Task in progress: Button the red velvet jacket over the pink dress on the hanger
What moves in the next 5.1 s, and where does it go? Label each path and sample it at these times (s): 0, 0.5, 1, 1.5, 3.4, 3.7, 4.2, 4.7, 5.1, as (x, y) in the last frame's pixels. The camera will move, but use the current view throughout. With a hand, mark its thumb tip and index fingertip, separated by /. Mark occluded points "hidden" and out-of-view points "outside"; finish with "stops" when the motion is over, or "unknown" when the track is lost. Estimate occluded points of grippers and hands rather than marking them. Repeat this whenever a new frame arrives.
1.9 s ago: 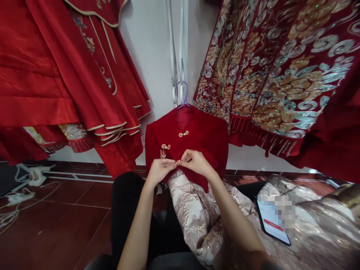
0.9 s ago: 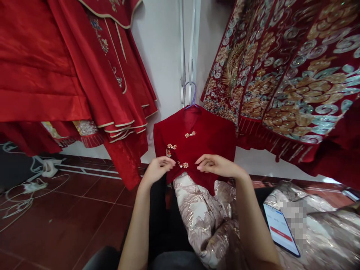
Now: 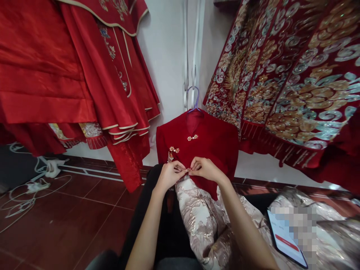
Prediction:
red velvet jacket: (197, 146) (197, 146) (197, 147) (198, 147) (197, 126) (196, 129) (160, 168) stops
pink brocade dress: (204, 218) (204, 218) (204, 218) (204, 218) (204, 218) (203, 196) (204, 196) (204, 198) (206, 200)
left hand: (187, 171)/(186, 170) (174, 154)/(176, 154) (178, 150)/(179, 151) (191, 140)/(190, 139) (174, 122)/(172, 125) (168, 128)/(164, 129) (157, 131)/(157, 134) (168, 136)/(171, 138) (169, 127)/(169, 131)
right hand: (189, 174)/(192, 169) (192, 175)/(195, 170) (190, 176)/(193, 171) (199, 184)/(200, 178) unknown

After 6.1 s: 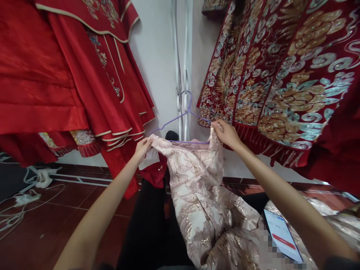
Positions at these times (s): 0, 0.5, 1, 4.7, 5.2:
red velvet jacket: (156, 173) (156, 173) (156, 173) (191, 134) (189, 133)
pink brocade dress: (201, 202) (200, 203) (200, 204) (200, 211) (200, 211)
left hand: (154, 139)/(154, 140) (153, 142)/(152, 144) (152, 144)/(151, 144) (159, 126)/(157, 124) (158, 136)/(160, 131)
right hand: (213, 125)/(212, 126) (213, 125)/(212, 126) (213, 124)/(213, 125) (225, 127)/(226, 131) (229, 130)/(230, 128)

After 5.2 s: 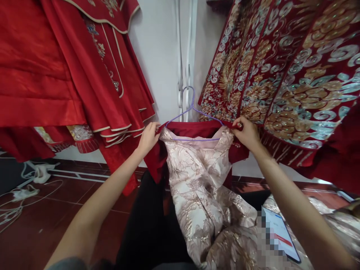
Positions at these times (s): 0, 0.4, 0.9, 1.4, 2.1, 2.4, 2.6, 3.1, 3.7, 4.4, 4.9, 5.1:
red velvet jacket: (193, 130) (197, 128) (197, 134) (195, 133) (193, 140) (193, 141) (193, 140) (193, 139) (193, 139) (192, 142) stops
left hand: (159, 134)/(162, 128) (177, 138)/(176, 134) (177, 130)/(177, 126) (186, 144)/(186, 139) (187, 145)/(185, 143) (186, 147)/(186, 144) (187, 146)/(186, 144) (188, 146)/(189, 147) (189, 144)/(190, 147) (193, 169)/(190, 151) (177, 159)/(175, 150) (172, 158)/(168, 152)
right hand: (233, 129)/(234, 126) (200, 143)/(200, 139) (192, 143)/(190, 141) (202, 141)/(200, 139) (191, 144)/(189, 142) (191, 144)/(188, 142) (191, 144)/(188, 142) (191, 146)/(192, 140) (192, 145)/(190, 139) (205, 168)/(194, 153) (210, 160)/(208, 151) (195, 166)/(192, 162)

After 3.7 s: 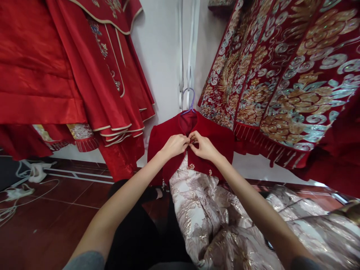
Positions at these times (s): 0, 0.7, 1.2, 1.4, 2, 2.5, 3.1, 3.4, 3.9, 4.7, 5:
red velvet jacket: (191, 139) (191, 142) (190, 144) (191, 144) (191, 144) (191, 144) (191, 146) stops
left hand: (187, 144)/(188, 147) (191, 168)/(189, 151) (176, 158)/(173, 150) (171, 158)/(167, 152) (172, 155)/(171, 150) (171, 154)/(171, 150) (171, 172)/(167, 165) (171, 173)/(167, 169) (184, 173)/(184, 169) (183, 171)/(182, 170) (183, 172)/(181, 171)
right hand: (191, 145)/(189, 140) (203, 168)/(193, 153) (207, 160)/(206, 151) (194, 165)/(190, 162) (176, 154)/(174, 152) (175, 152)/(173, 150) (190, 161)/(187, 160) (197, 170)/(195, 164) (203, 168)/(200, 165) (188, 167)/(187, 165) (187, 168)/(186, 165)

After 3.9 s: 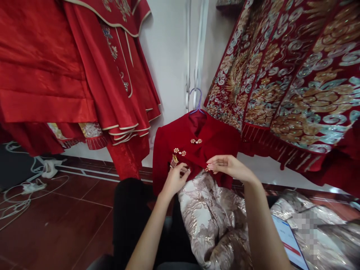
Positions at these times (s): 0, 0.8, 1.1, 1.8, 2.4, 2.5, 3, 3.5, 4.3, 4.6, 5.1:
left hand: (190, 173)/(190, 168) (189, 171)/(188, 170) (189, 171)/(187, 171) (189, 172)/(189, 172) (176, 165)/(177, 165) (180, 167)/(182, 168) (190, 173)/(188, 171) (192, 172)/(189, 171) stops
right hand: (210, 168)/(207, 165) (194, 166)/(193, 164) (193, 167)/(192, 165) (193, 167)/(191, 165) (211, 155)/(208, 154) (209, 156)/(206, 155) (198, 166)/(195, 163) (196, 166)/(193, 165) (195, 171)/(192, 166) stops

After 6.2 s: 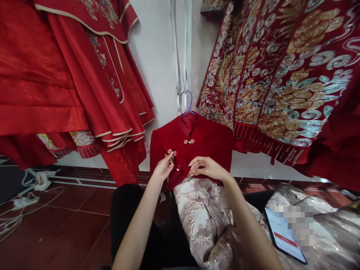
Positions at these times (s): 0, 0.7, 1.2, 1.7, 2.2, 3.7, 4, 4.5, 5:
red velvet jacket: (191, 149) (192, 149) (194, 149) (195, 151) (192, 129) (163, 174) stops
pink brocade dress: (202, 217) (202, 217) (202, 217) (202, 217) (202, 217) (201, 204) stops
left hand: (173, 154)/(173, 155) (174, 151)/(176, 153) (192, 143)/(190, 142) (193, 143)/(194, 142) unknown
right hand: (193, 172)/(190, 167) (194, 174)/(190, 170) (204, 176)/(196, 170) (206, 139)/(204, 131) (203, 134)/(207, 132) (235, 155)/(234, 152) (242, 152)/(240, 151) (247, 138)/(243, 136) (250, 143)/(247, 140)

